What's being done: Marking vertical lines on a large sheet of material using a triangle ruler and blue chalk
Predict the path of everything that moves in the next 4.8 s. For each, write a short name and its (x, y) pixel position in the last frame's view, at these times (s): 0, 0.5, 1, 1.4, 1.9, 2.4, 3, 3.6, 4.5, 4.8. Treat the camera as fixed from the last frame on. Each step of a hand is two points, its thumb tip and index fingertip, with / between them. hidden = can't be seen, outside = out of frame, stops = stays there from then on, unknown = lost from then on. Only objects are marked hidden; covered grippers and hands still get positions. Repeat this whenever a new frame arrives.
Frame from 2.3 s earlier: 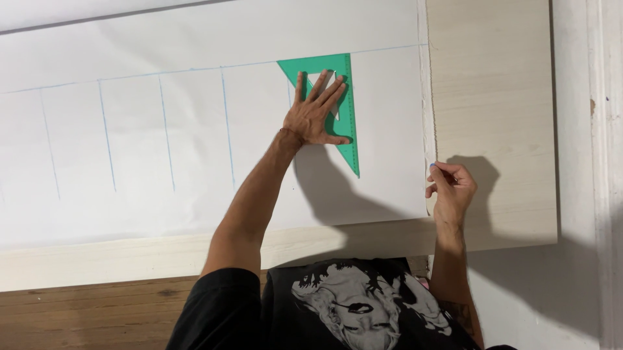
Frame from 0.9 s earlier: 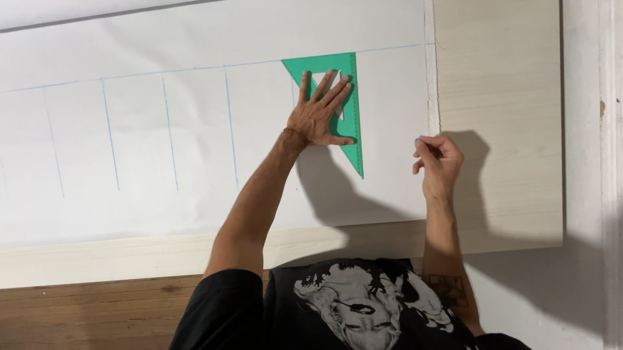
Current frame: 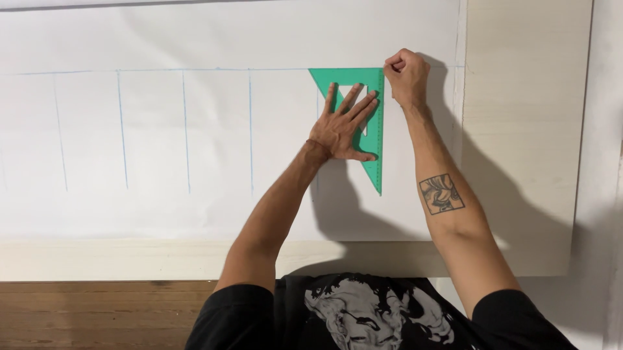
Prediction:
green triangle ruler: (357, 111) (356, 110) (357, 109) (356, 111) (358, 110) (345, 125) (341, 202) (359, 172) stops
small blue chalk: (386, 66) (380, 162) (383, 167) (384, 69) (381, 195) (457, 207) (440, 196) (438, 248) (384, 181) (378, 186)
left hand: (376, 161)/(377, 98) (375, 160)/(375, 99) (377, 160)/(377, 100) (375, 161)/(376, 99) (377, 160)/(378, 99) (362, 172)/(363, 117) (364, 244)/(359, 199) (377, 218)/(378, 166) (374, 222)/(376, 169) (374, 223)/(375, 169)
right hand: (388, 64)/(385, 69) (381, 158)/(388, 162) (381, 168)/(387, 173) (387, 68)/(386, 71) (380, 200)/(382, 199) (456, 210)/(463, 205) (441, 197)/(445, 192) (439, 252)/(442, 248) (381, 183)/(383, 179) (380, 184)/(382, 185)

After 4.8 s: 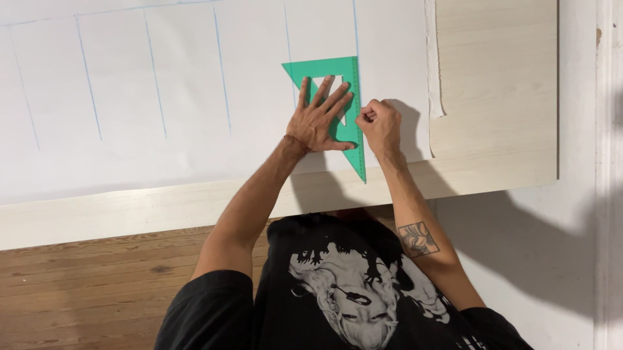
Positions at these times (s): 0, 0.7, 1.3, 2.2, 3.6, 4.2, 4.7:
green triangle ruler: (335, 101) (310, 106) (266, 111) (269, 110) (220, 121) (197, 115) (199, 115)
small blue chalk: (359, 116) (398, 166) (369, 172) (330, 147) (342, 172) (297, 188) (287, 182)
left hand: (358, 148)/(354, 92) (333, 153)/(328, 98) (292, 158)/(285, 102) (293, 157)/(287, 102) (248, 168)/(237, 112) (225, 164)/(217, 108) (226, 164)/(219, 108)
right hand: (361, 114)/(364, 113) (397, 169)/(400, 163) (369, 173)/(373, 167) (331, 147)/(332, 143) (342, 174)/(343, 169) (298, 190)/(300, 185) (287, 185)/(291, 181)

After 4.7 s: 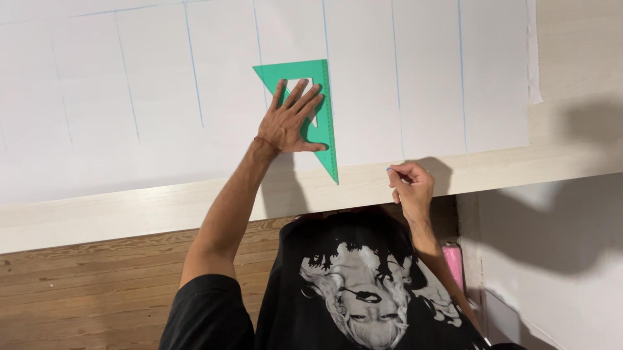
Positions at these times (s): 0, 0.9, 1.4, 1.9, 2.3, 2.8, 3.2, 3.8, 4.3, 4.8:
green triangle ruler: (306, 103) (305, 104) (301, 104) (242, 113) (240, 108) (239, 108) (238, 108) (238, 108) (228, 110) (167, 114)
small blue chalk: (388, 169) (333, 120) (368, 158) (383, 150) (357, 163) (343, 156) (277, 118) (276, 133) (307, 168) (299, 172)
left hand: (330, 151)/(324, 95) (329, 152)/(323, 95) (326, 154)/(320, 96) (271, 158)/(256, 105) (265, 156)/(256, 100) (265, 156)/(256, 99) (264, 157)/(256, 99) (262, 157)/(256, 100) (253, 158)/(246, 103) (196, 159)/(184, 104)
right hand: (389, 171)/(392, 167) (332, 117)/(335, 116) (370, 161)/(371, 158) (384, 152)/(386, 146) (360, 165)/(360, 160) (345, 159)/(346, 154) (276, 119)/(278, 115) (276, 130)/(280, 130) (308, 171)/(309, 164) (299, 174)/(300, 169)

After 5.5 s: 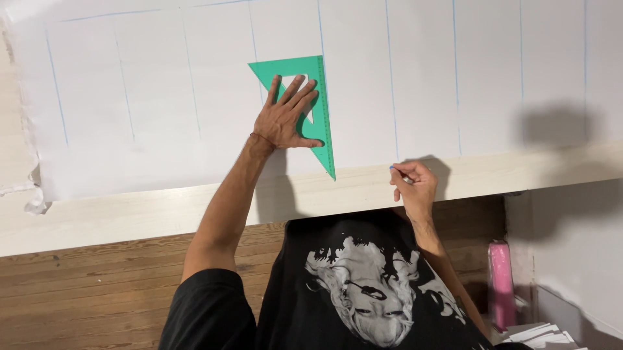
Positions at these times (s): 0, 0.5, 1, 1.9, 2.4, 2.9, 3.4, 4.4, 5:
green triangle ruler: (302, 100) (301, 101) (300, 100) (301, 99) (300, 100) (302, 99) (241, 100) (236, 106) (235, 106)
small blue chalk: (392, 168) (332, 113) (332, 110) (334, 159) (330, 111) (340, 184) (369, 175) (324, 161) (267, 121)
left hand: (327, 147)/(318, 92) (326, 148)/(318, 91) (325, 148)/(318, 91) (320, 149)/(316, 89) (322, 149)/(316, 89) (326, 148)/(318, 92) (267, 147)/(257, 90) (263, 153)/(253, 98) (262, 153)/(254, 96)
right hand: (392, 169)/(395, 164) (332, 117)/(331, 113) (332, 113)/(330, 109) (336, 157)/(341, 163) (334, 112)/(332, 116) (337, 184)/(342, 183) (370, 179)/(372, 174) (323, 163)/(327, 159) (268, 120)/(267, 119)

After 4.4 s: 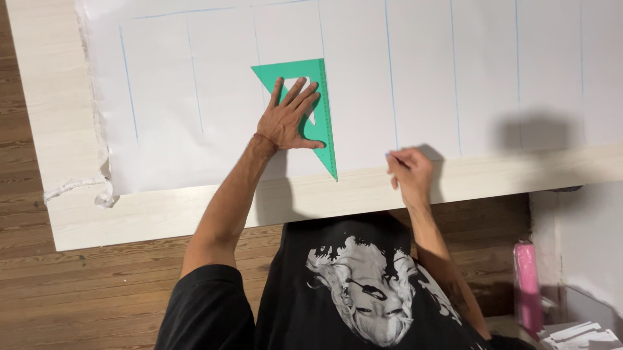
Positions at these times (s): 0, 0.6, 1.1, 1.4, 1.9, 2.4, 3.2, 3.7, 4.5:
green triangle ruler: (304, 102) (303, 102) (303, 100) (303, 100) (252, 106) (238, 107) stops
small blue chalk: (388, 156) (331, 116) (340, 177) (359, 138) (387, 146) (351, 158) (283, 124) (269, 119) (269, 116)
left hand: (328, 148)/(319, 94) (328, 147)/(319, 92) (328, 148)/(319, 91) (328, 147)/(319, 92) (280, 151)/(267, 97) (263, 154)/(255, 98) stops
right hand: (388, 157)/(391, 153) (331, 116)/(331, 115) (338, 177)/(344, 178) (360, 140)/(362, 136) (390, 147)/(392, 141) (353, 158)/(359, 154) (282, 125)/(285, 120) (269, 121)/(268, 115) (269, 121)/(269, 115)

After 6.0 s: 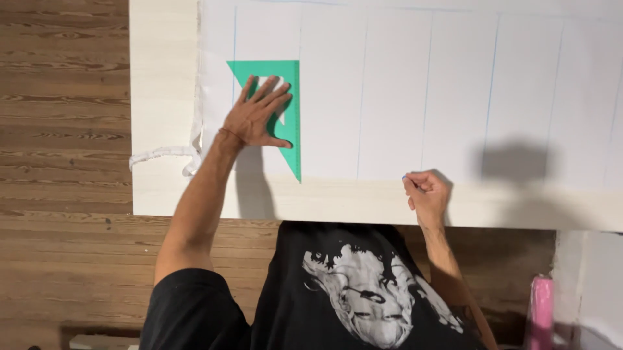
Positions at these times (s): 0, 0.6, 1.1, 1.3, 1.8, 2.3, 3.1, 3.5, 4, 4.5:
green triangle ruler: (275, 102) (270, 99) (271, 100) (270, 101) (269, 101) (270, 101) (258, 99) (209, 93) (205, 96) (205, 97)
small blue chalk: (405, 177) (362, 186) (332, 153) (304, 118) (295, 129) (295, 159) (339, 162) (337, 180) (316, 183) (311, 171)
left hand: (294, 150)/(292, 95) (288, 148)/(287, 93) (288, 149)/(288, 94) (288, 149)/(288, 95) (280, 152)/(286, 94) (283, 151)/(286, 93) (275, 150)/(276, 95) (226, 141)/(226, 86) (223, 144)/(225, 92) (226, 144)/(224, 91)
right hand: (405, 180)/(409, 175) (362, 189)/(366, 184) (332, 151)/(337, 148) (304, 120)/(306, 115) (299, 131)/(298, 130) (297, 157)/(297, 162) (339, 165)/(341, 161) (336, 183)/(340, 178) (316, 185)/(320, 180) (311, 175)/(316, 169)

